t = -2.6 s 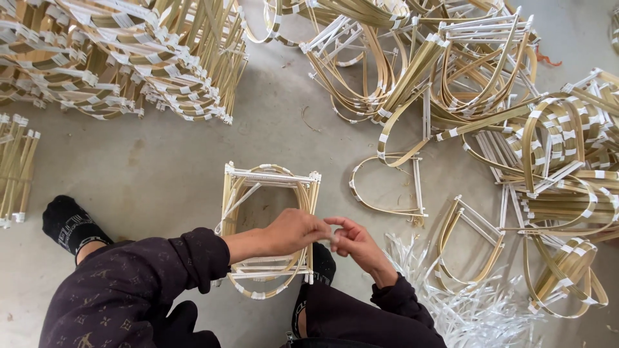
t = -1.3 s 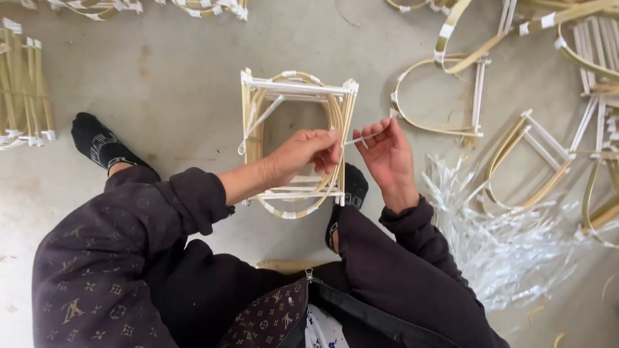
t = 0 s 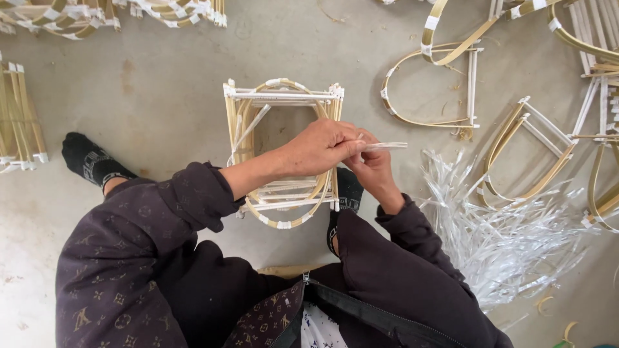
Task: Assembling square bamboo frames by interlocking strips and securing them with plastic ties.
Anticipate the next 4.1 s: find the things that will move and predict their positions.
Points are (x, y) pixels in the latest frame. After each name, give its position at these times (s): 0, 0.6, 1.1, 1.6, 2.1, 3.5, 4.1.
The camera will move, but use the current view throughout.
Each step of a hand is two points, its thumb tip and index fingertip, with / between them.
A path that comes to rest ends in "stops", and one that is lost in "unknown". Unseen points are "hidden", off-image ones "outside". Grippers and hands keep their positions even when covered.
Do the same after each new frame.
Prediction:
stacked bundle of bamboo frames: (282, 150) (288, 146) (292, 144) (295, 146) (289, 144) (268, 129) (279, 129)
white plastic tie: (377, 146) (364, 173) (345, 150) (347, 153) (346, 140) (308, 167) (316, 161)
left hand: (360, 148)/(344, 155) (340, 150)/(339, 149) (337, 151)/(333, 151) (338, 151)/(338, 145) (331, 156)/(328, 154) (223, 161)/(191, 138) (230, 151)/(202, 134)
right hand: (342, 153)/(343, 145) (348, 159)/(353, 151) (349, 150)/(346, 146) (357, 153)/(349, 155) (348, 143)/(351, 142) (348, 115)/(342, 102) (336, 117)/(326, 107)

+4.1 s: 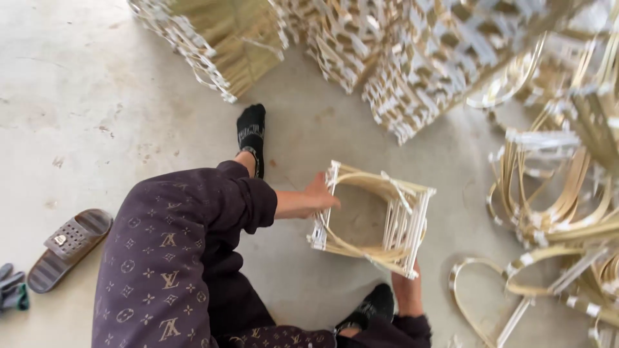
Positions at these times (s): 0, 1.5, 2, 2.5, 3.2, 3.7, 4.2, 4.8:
long white plastic strips: hidden hidden hidden outside outside outside (501, 336) (413, 262)
right hand: (410, 248)/(404, 235) (389, 259)/(391, 253) (398, 274)/(400, 266) outside outside outside (469, 299)/(465, 298) (463, 286)/(456, 283)

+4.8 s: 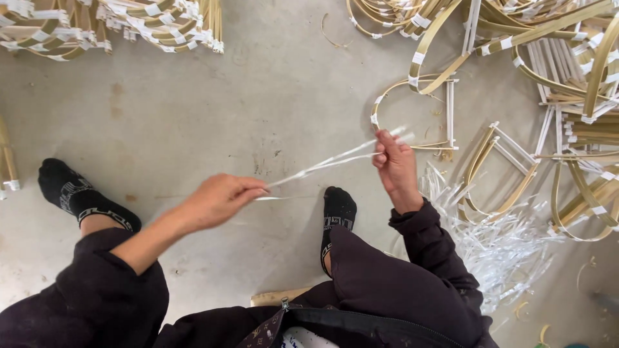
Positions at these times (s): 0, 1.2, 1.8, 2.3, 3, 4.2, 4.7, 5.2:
long white plastic strips: (319, 166) (257, 168) (256, 163) (263, 157) stops
arched bamboo frame with white crossbar: (443, 48) (432, 49) (292, 162) (277, 163) stops
arched bamboo frame with white crossbar: (416, 114) (416, 114) (416, 114) (412, 127) (265, 159) (289, 144) (268, 157) (278, 157)
left hand: (263, 197)/(269, 199) (230, 171)/(234, 171) (231, 166)/(233, 168) (225, 168)/(223, 156) (223, 151)/(233, 146) (232, 130)/(237, 114) (229, 151)/(237, 137) (230, 159)/(218, 141)
right hand: (385, 134)/(379, 136) (406, 103)/(410, 87) (340, 140)/(333, 137) (377, 142)/(381, 137) (304, 214)/(299, 209) (327, 181)/(348, 184) (313, 158)/(312, 153) (428, 136)/(444, 124)

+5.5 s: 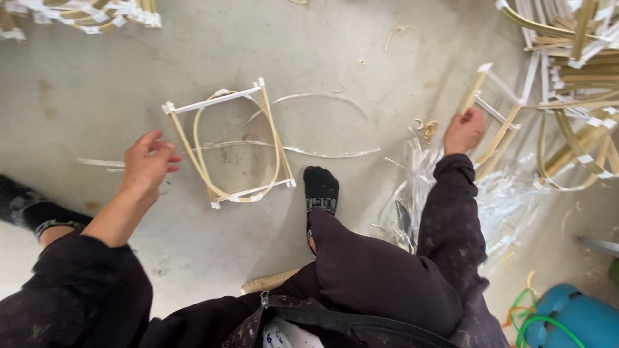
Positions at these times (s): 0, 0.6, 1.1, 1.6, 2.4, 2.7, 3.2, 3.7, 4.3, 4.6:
arched bamboo frame with white crossbar: (488, 114) (227, 158) (221, 147) (225, 148) (189, 158) stops
pair of arched bamboo frames: (498, 140) (498, 140) (498, 140) (466, 131) (422, 62) (394, 68) (316, 106) (263, 130) (253, 129) (254, 134)
pair of arched bamboo frames: hidden hidden hidden (476, 134) (195, 166) (204, 168) (125, 161) (62, 177) (35, 196) (21, 215)
left hand: (171, 146)/(159, 131) (157, 123)/(186, 136) (191, 165)/(171, 131) (194, 161)/(180, 130) (216, 160)/(223, 142) (220, 155)/(225, 145) (207, 155)/(217, 120) (205, 167)/(220, 141) (200, 161)/(204, 150) (182, 168)/(187, 145)
right hand: (457, 113)/(464, 112) (286, 146)/(277, 144) (441, 123)/(473, 120) (444, 122)/(452, 120) (476, 74)/(482, 67) (462, 79)/(465, 65) (402, 98)/(389, 82) (349, 97)/(333, 75) (332, 109)/(318, 91) (338, 122)/(326, 118)

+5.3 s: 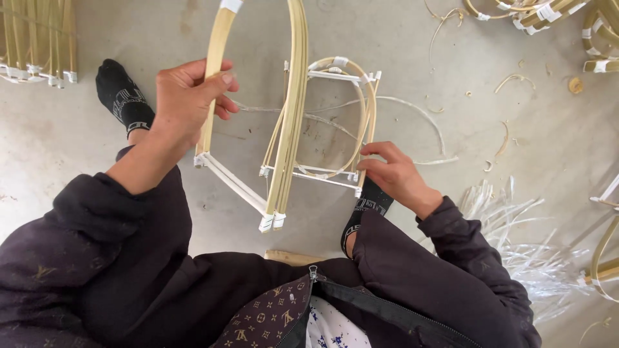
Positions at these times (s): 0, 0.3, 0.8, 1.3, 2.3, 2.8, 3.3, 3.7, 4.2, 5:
pair of arched bamboo frames: (253, 111) (298, 123) (331, 134) (323, 134) (323, 134) (323, 134) (323, 134) (323, 134) hidden hidden
bunch of arched bamboo frames: hidden hidden hidden hidden outside outside (404, 107) (295, 126) (169, 111) (289, 148)
bunch of arched bamboo frames: hidden hidden hidden hidden outside (475, 50) stops
left hand: (229, 74)/(230, 64) (264, 94)/(269, 92) (268, 118)/(270, 99) (273, 137)/(264, 105) (278, 118)/(262, 87) (296, 94)/(283, 57) (314, 77)/(326, 64) (268, 67)/(283, 40) (159, 41)/(160, 19) (280, 133)/(280, 114)
right hand: (366, 173)/(360, 166) (365, 167)/(368, 131) (388, 146)/(387, 127) (373, 151)/(376, 127) (481, 54)/(486, 51) outside (464, 171)/(453, 154) (499, 124)/(497, 120) (380, 148)/(366, 144) (427, 85)/(443, 62)

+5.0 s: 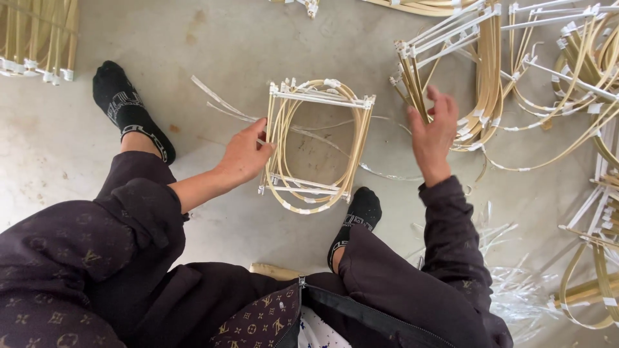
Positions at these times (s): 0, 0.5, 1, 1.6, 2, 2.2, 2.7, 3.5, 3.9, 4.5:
bunch of arched bamboo frames: (453, 79) (537, 78) (564, 66) (337, 73) (335, 91) (343, 100) (183, 63) (333, 156) (319, 143) (326, 140)
loose bunch of arched bamboo frames: hidden (449, 92) (451, 94) (451, 94) (451, 94) (451, 94) (451, 94) (451, 94) (451, 94) (458, 74)
left hand: (274, 145)/(274, 127) (281, 106)/(275, 81) (367, 155)/(381, 114) (371, 175)/(378, 164) (366, 191)/(368, 176) (365, 194)/(373, 180) (244, 105)/(237, 92) (286, 123)/(306, 121) (291, 120)/(277, 109) (282, 135)/(280, 94)
right hand: (411, 110)/(425, 91) (535, 109)/(536, 103) (557, 107)/(554, 101) (371, 179)/(391, 160) (369, 182)/(395, 153) (374, 179)/(407, 158) (405, 183)/(408, 183) (384, 168)/(386, 137) (372, 161)/(379, 134) (421, 93)/(423, 86)

